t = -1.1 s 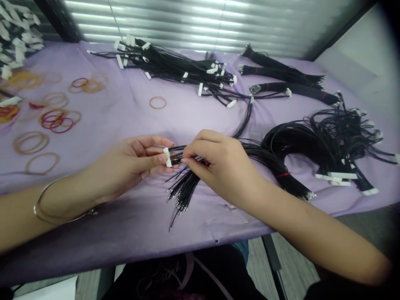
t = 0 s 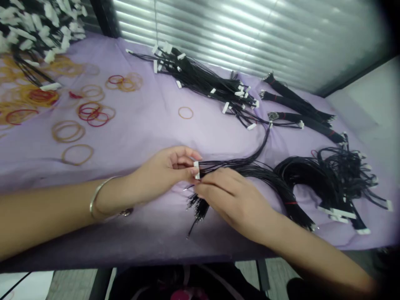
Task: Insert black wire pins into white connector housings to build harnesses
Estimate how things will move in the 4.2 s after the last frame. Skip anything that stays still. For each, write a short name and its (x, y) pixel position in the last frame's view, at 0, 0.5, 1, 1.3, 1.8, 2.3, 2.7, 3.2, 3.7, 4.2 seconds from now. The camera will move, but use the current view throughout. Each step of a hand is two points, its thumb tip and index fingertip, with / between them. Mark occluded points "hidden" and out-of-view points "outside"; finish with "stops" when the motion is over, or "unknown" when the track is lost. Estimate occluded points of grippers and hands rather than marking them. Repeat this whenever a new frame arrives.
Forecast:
black wire with metal pin: hidden hidden (209, 207) (208, 202) (219, 176) (214, 173) (214, 173) (215, 176) (215, 173) (211, 173)
left hand: (201, 172)/(201, 162) (201, 172)/(197, 159) (208, 173)/(199, 160) (210, 174)/(199, 160) (210, 179)/(205, 166) (207, 178)/(206, 166) (205, 178)/(206, 168) (204, 177)/(207, 167) (204, 179)/(206, 168) (207, 180)/(207, 169)
right hand: (204, 195)/(197, 192) (210, 204)/(207, 207) (211, 202)/(210, 208) (212, 200)/(211, 205) (223, 180)/(221, 185) (219, 174)/(218, 179) (220, 175)/(217, 179) (221, 179)/(218, 183) (219, 176)/(216, 181) (217, 176)/(214, 181)

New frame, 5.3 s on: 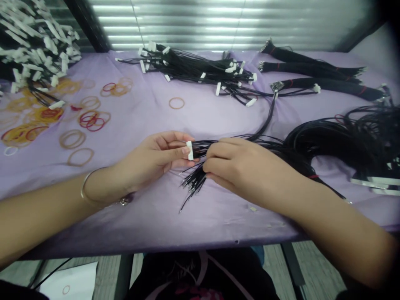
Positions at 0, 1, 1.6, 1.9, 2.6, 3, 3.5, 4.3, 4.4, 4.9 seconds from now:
white connector housing with black wires: (190, 151) (189, 152) (190, 154) (190, 154) (189, 154) (189, 155) (189, 153) (188, 153) (189, 151) (193, 159)
black wire with metal pin: (204, 172) (201, 151) (202, 152) (201, 149) (200, 150) (200, 150) (200, 149) hidden hidden hidden
left hand: (194, 151)/(194, 144) (195, 154)/(195, 144) (194, 155)/(197, 147) (194, 155)/(196, 146) (194, 155)/(199, 147) (193, 155)/(199, 148) (193, 154)/(199, 147) (192, 154)/(194, 145) (191, 153)/(192, 142) (195, 171)/(200, 156)
right hand: (210, 169)/(209, 174) (206, 152)/(205, 155) (207, 153)/(208, 157) (208, 150)/(207, 152) (205, 148)/(203, 151) (207, 147)/(204, 151) (206, 149)/(203, 152) (203, 170)/(206, 166) (203, 191)/(203, 188) (208, 176)/(201, 179)

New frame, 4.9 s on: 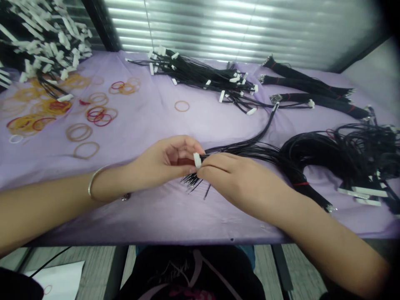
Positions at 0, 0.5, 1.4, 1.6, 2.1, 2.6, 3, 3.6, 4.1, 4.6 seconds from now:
white connector housing with black wires: (198, 160) (201, 162) (194, 148) (195, 148) (195, 147) (194, 154) (193, 160) stops
black wire with metal pin: hidden hidden hidden hidden (202, 182) (202, 173) (206, 167) (207, 163) stops
left hand: (199, 172)/(205, 158) (205, 167)/(198, 162) (199, 147)/(201, 154) (199, 146)/(200, 152) (207, 147)/(199, 151) (202, 150)/(201, 158) (200, 156)/(200, 161) stops
right hand: (210, 177)/(202, 180) (212, 192)/(208, 192) (204, 176)/(197, 174) (205, 176)/(200, 176) (206, 178)/(202, 179) (204, 170)/(203, 175) (212, 169)/(215, 178) (213, 164)/(214, 172) (211, 162)/(212, 172) (211, 160)/(213, 168)

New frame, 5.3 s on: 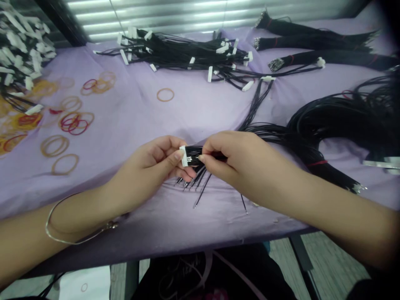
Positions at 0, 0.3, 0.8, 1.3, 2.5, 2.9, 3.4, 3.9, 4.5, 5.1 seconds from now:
white connector housing with black wires: (184, 157) (183, 156) (183, 157) (183, 155) (187, 159) (185, 154) (179, 146) (180, 146) (183, 153) (183, 153)
black wire with metal pin: (199, 157) (198, 157) (196, 158) (195, 157) (195, 158) (196, 158) (202, 147) (195, 153) (192, 157) (191, 158)
left hand: (188, 151)/(192, 157) (188, 151)/(191, 154) (191, 152)/(192, 155) (192, 151)/(191, 152) (196, 165)/(192, 162) (193, 159)/(192, 155) (187, 146)/(188, 151) (190, 146)/(193, 154) (193, 156)/(196, 157) (197, 156)/(199, 155)
right hand: (204, 157)/(208, 167) (204, 156)/(208, 167) (203, 155)/(206, 166) (202, 155)/(203, 162) (200, 156)/(200, 166) (199, 160)/(200, 161) (208, 147)/(205, 151) (201, 152)/(199, 157) (194, 156)/(194, 157) (192, 157)/(193, 157)

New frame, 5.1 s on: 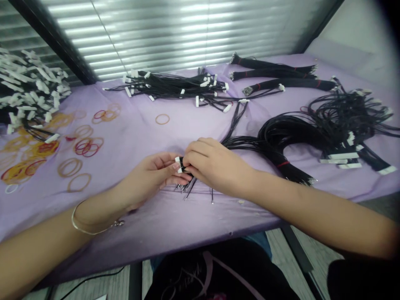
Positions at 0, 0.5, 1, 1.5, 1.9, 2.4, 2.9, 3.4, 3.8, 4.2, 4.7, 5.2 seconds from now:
black wire with metal pin: (186, 167) (198, 144) (187, 165) (184, 168) (183, 169) hidden hidden hidden hidden hidden hidden hidden
black wire with metal pin: hidden hidden hidden hidden hidden (208, 188) (190, 162) (188, 162) (188, 162) (185, 165) (189, 161) (190, 156)
left hand: (189, 166)/(191, 165) (189, 164)/(189, 165) (188, 166)/(191, 167) (187, 166)/(192, 169) (187, 168)/(190, 170) (186, 165)/(188, 165) (185, 164)/(187, 165) (185, 166)/(185, 165) (186, 167)/(187, 165) (182, 162)/(182, 161) stops
right hand: (186, 167)/(187, 167) (200, 144)/(197, 151) (190, 162)/(193, 160) (188, 165)/(192, 162) (180, 166)/(192, 164) (209, 183)/(208, 186) (193, 161)/(195, 164) (193, 162)/(194, 165) (191, 163)/(193, 165) (188, 166)/(191, 170) (194, 175)/(194, 176) (194, 158)/(194, 162)

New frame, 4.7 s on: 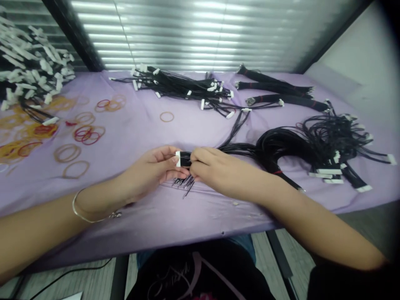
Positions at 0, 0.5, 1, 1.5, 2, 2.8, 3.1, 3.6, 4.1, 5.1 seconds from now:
black wire with metal pin: hidden hidden hidden hidden hidden hidden hidden (187, 173) (196, 151) (192, 155)
left hand: (186, 160)/(185, 159) (188, 161)/(187, 160) (189, 162)/(188, 162) (188, 165)/(187, 164) (188, 166)/(190, 164) (189, 166)/(187, 167) (187, 159)/(186, 157) (183, 157)/(184, 155) (185, 158)/(186, 158) (185, 159)/(187, 160)
right hand: (194, 175)/(194, 175) (197, 158)/(195, 162) (199, 162)/(197, 166) (194, 162)/(193, 166) (192, 164)/(192, 168) (188, 164)/(189, 169) (192, 157)/(189, 157) (189, 173)/(187, 174) (199, 155)/(197, 159) (195, 157)/(195, 161)

